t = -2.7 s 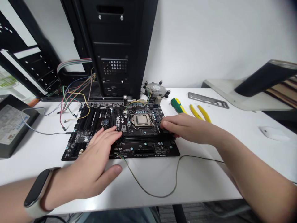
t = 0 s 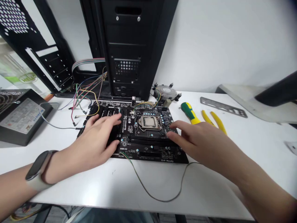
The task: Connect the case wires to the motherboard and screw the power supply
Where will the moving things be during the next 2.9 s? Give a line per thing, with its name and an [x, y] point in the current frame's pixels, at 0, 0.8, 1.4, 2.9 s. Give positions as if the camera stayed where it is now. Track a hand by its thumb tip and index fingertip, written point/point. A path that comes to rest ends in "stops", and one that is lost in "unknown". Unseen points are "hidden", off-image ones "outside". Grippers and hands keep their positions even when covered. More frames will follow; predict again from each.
left hand: [115, 137]/[121, 116] [111, 131]/[119, 121] [94, 131]/[109, 115] [58, 122]/[63, 131]

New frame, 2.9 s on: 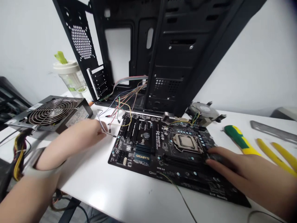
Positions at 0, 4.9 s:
left hand: [104, 128]/[105, 137] [119, 130]/[116, 135]

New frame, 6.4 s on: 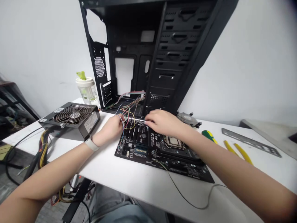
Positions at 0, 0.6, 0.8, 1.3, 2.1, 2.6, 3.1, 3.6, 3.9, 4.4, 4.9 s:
left hand: [122, 124]/[125, 123] [123, 122]/[123, 117] [124, 124]/[125, 117] [124, 122]/[126, 118] [124, 120]/[125, 122] [124, 120]/[125, 123] [125, 120]/[126, 121] [124, 119]/[126, 121] [125, 119]/[126, 123] [124, 118]/[124, 124] [123, 119]/[124, 124]
right hand: [146, 122]/[147, 124] [131, 120]/[133, 117] [129, 118]/[131, 117] [126, 118]/[126, 120] [128, 117]/[126, 117] [129, 118]/[126, 118] [128, 119]/[126, 119] [127, 119]/[127, 121] [126, 119]/[123, 116] [128, 118]/[127, 120] [128, 118]/[129, 121]

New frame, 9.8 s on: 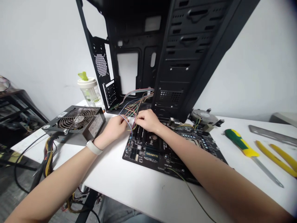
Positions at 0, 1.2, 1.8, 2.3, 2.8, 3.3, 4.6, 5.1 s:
left hand: [127, 120]/[126, 127] [133, 117]/[131, 125] [131, 124]/[134, 125] [135, 126]/[133, 126] unknown
right hand: [135, 120]/[139, 126] [127, 113]/[133, 114] [135, 118]/[136, 117] [135, 113]/[134, 117] [135, 113]/[135, 117] [135, 111]/[135, 115] [136, 123]/[137, 119] [136, 122]/[135, 121]

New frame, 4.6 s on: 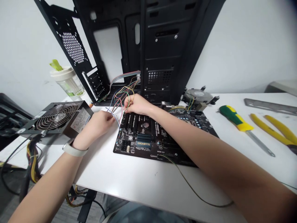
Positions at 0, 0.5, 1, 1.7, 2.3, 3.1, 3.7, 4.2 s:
left hand: [115, 118]/[113, 124] [106, 116]/[108, 112] [115, 116]/[115, 119] [118, 116]/[118, 111] [123, 117]/[119, 121] stops
right hand: [126, 113]/[125, 109] [125, 112]/[124, 111] [125, 112]/[124, 111] [125, 112]/[122, 111] [125, 112]/[122, 113] stops

